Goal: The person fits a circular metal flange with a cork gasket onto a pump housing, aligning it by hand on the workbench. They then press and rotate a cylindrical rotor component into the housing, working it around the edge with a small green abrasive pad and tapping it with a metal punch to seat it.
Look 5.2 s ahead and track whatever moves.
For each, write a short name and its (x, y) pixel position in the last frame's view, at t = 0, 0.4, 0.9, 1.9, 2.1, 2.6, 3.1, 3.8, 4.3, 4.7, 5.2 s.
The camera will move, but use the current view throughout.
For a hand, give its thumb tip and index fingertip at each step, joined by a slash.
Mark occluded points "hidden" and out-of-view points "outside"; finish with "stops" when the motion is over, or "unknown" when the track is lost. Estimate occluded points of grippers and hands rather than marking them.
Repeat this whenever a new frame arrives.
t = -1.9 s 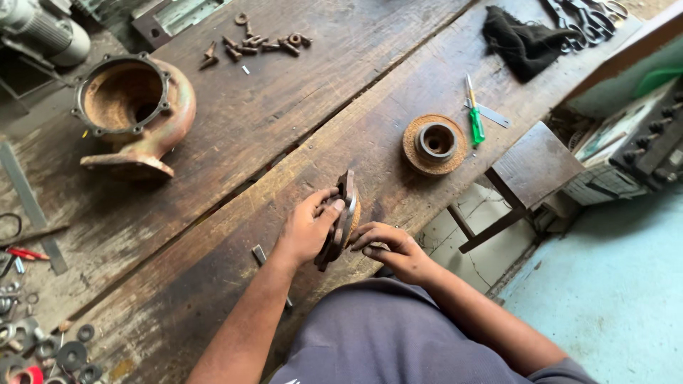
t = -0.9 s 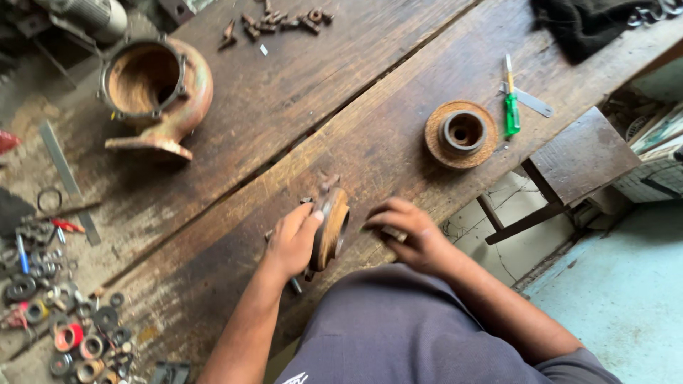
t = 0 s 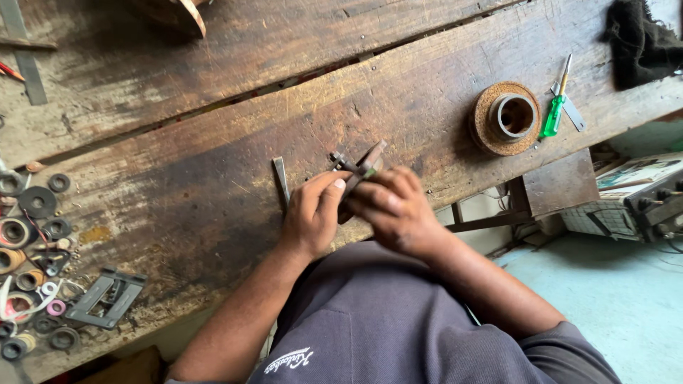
rusty round flange cover with bolt holes: (357, 183) (358, 183) (357, 178) (365, 175) (367, 175) (365, 174) (367, 174) (372, 173) (368, 174) (365, 168) (366, 165)
small green abrasive pad: (369, 171) hidden hidden hidden (407, 145) (390, 158) (372, 172) (385, 155) (375, 160) (367, 164) (369, 162)
left hand: (339, 180)/(348, 172) (340, 175)/(346, 170) (337, 167)/(343, 166) (347, 171)/(351, 167) (346, 173)/(352, 171) (345, 172)/(350, 170) (353, 178)/(360, 175) (353, 176)/(357, 173) (347, 174)/(352, 171) stops
right hand: (369, 203)/(353, 196) (374, 178)/(364, 170) (377, 167)/(365, 158) (390, 163)/(377, 154) (392, 165)/(377, 156) (387, 168)/(378, 157) (387, 194)/(375, 187) (387, 176)/(380, 166) (385, 166)/(376, 160) (372, 188)/(366, 183) (373, 191)/(366, 188)

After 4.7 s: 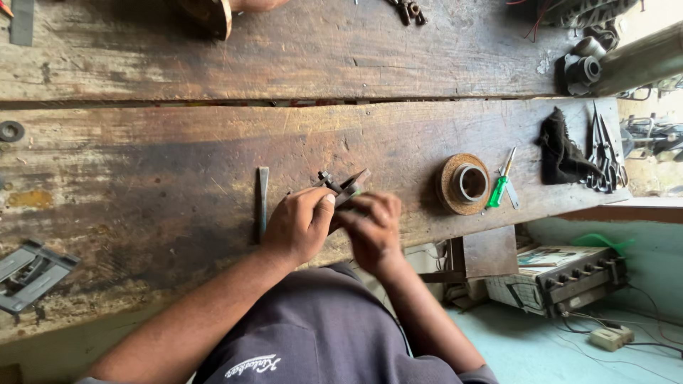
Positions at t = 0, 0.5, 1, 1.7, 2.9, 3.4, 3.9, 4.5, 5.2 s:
rusty round flange cover with bolt holes: (345, 196) (346, 194) (344, 192) (333, 194) (230, 201) (294, 208) (322, 209) (341, 197) (332, 210)
small green abrasive pad: (353, 191) (355, 190) (349, 190) (343, 177) (432, 150) stops
black cloth rag: (560, 151) (560, 151) (560, 151) (560, 151) (539, 140) (588, 82) (410, 224) (370, 197) (376, 203)
left hand: (329, 195)/(331, 195) (331, 194)/(332, 198) (328, 188)/(328, 191) (320, 181)/(323, 184) (209, 193)/(198, 175) (276, 197)/(265, 191) (313, 195)/(308, 194) (332, 200)/(334, 206) (321, 202)/(323, 203)
right hand: (348, 215)/(345, 209) (349, 219)/(344, 214) (343, 221)/(336, 216) (344, 213)/(337, 210) (520, 138)/(530, 132) (564, 106)/(559, 100) (377, 205)/(369, 190) (360, 203)/(352, 200) (350, 202)/(345, 195)

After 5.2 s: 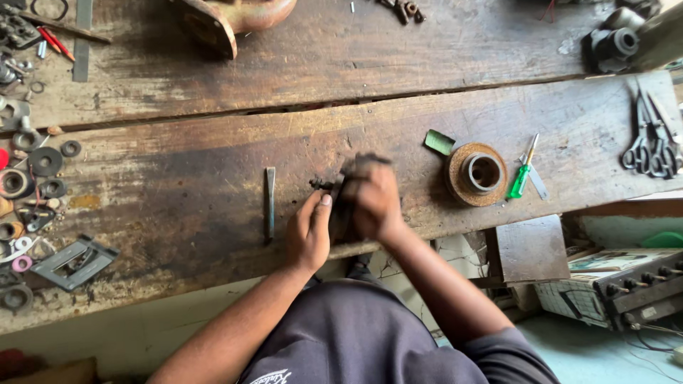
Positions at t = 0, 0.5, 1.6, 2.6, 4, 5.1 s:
rusty round flange cover with bolt holes: (337, 205) (331, 199) (323, 194) (327, 190) (276, 234) (272, 211)
black cloth rag: (357, 187) (364, 208) (347, 221) (429, 197) (406, 181) (387, 230)
left hand: (324, 197)/(330, 199) (316, 192)/(327, 195) (297, 174)/(306, 177) (307, 195)/(308, 192) (247, 243)/(242, 230) (212, 216)/(227, 207)
right hand: (353, 196)/(346, 189) (330, 262)/(319, 257) (345, 160)/(334, 152) (357, 168)/(355, 155) (306, 217)/(299, 203) (331, 206)/(324, 199)

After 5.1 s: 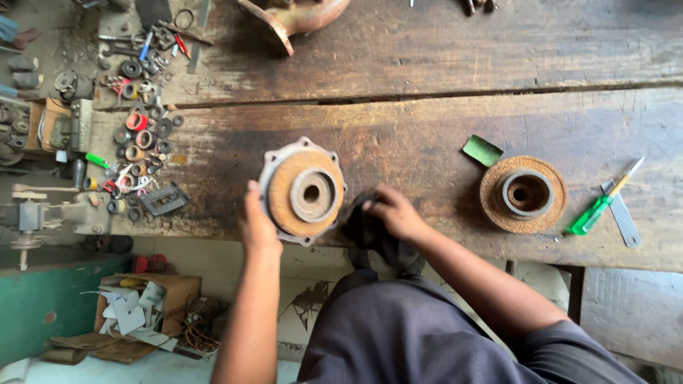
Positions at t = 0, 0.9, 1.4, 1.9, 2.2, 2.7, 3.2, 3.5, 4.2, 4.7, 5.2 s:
rusty round flange cover with bolt holes: (304, 192) (329, 160) (329, 167) (337, 160) (342, 154) (342, 152) (349, 139) (348, 147) (358, 136) (379, 140) (359, 178)
black cloth rag: (376, 229) (361, 230) (368, 245) (372, 232) (386, 222) (380, 224) (388, 217) (390, 216) (393, 219) (414, 210) (426, 189)
left hand: (250, 185)/(269, 181) (282, 149)/(296, 147) (283, 153)/(301, 149) (299, 137)/(311, 143) (313, 125)/(320, 137) (309, 120)/(318, 133) (331, 106)/(333, 123) (324, 104)/(330, 120) (358, 91)/(353, 117) (382, 96)/(377, 119) (377, 149)/(373, 158)
right hand: (362, 199)/(359, 191) (361, 204)/(364, 194) (344, 220)/(332, 198) (369, 217)/(354, 193) (368, 192)/(365, 167) (369, 211)/(359, 188) (352, 180)/(342, 148) (375, 206)/(358, 179) (382, 164)/(374, 141) (430, 161)/(440, 140) (352, 206)/(347, 189)

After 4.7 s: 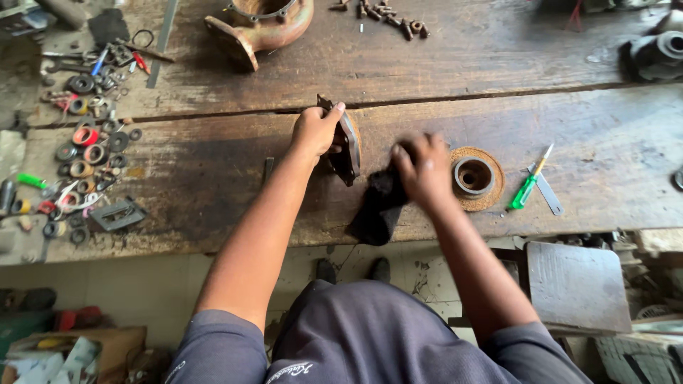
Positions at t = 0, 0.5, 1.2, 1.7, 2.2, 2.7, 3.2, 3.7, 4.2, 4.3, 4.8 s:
rusty round flange cover with bolt holes: (344, 143) (328, 178) (334, 178) (334, 182) (331, 180) (327, 178) (317, 179) (312, 178) (314, 173) stops
black cloth rag: (381, 203) (396, 178) stops
left hand: (344, 102)/(340, 125) (343, 151)/(338, 162) (346, 156)/(344, 168) (343, 157)/(342, 171) (336, 154)/(338, 167) (330, 151)/(332, 166) (305, 156)/(309, 159) (294, 151)/(298, 156) (303, 148)/(303, 155) (302, 145)/(306, 153) (308, 143)/(312, 158)
right hand: (390, 158)/(397, 138) (324, 203)/(319, 184) (328, 201)/(333, 179) (344, 164)/(357, 147) (337, 152)/(349, 143) (341, 147)/(347, 144) (354, 138)/(340, 148) (355, 167)/(344, 176) (353, 190)/(340, 185) (339, 187)/(353, 166) (311, 186)/(341, 151)

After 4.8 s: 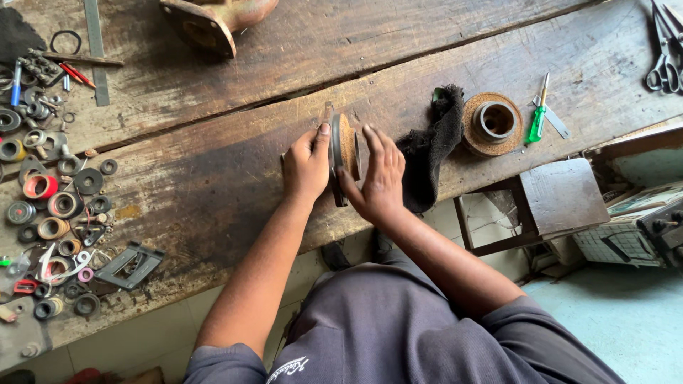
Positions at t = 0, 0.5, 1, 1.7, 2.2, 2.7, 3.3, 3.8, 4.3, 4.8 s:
rusty round flange cover with bolt holes: (341, 155) (339, 156) (337, 158) (331, 158) (335, 156) (340, 159) (327, 164) (291, 181) (286, 189) (296, 185)
black cloth rag: (430, 149) (430, 149) (430, 149) (430, 149) (430, 149) (430, 149) (430, 149) (430, 149) (414, 147) (502, 60)
rusty round impeller with hub: (492, 124) (492, 124) (492, 124) (492, 124) (492, 124) (492, 124) (486, 125) (470, 133) stops
left hand: (325, 127)/(325, 142) (318, 127)/(321, 135) (316, 127)/(319, 136) (305, 129)/(309, 133) (312, 127)/(315, 135) (320, 129)/(319, 138) (302, 138)/(303, 141) (258, 165)/(264, 165) (256, 177)/(255, 184) (271, 174)/(264, 182)
right hand: (341, 172)/(370, 128) (360, 183)/(377, 139) (341, 181)/(338, 149) (321, 156)/(325, 112) (340, 115)/(334, 120) (368, 150)/(352, 156) (494, 132)/(506, 108) (453, 148)/(476, 113) (405, 156)/(390, 143) (467, 142)/(470, 105)

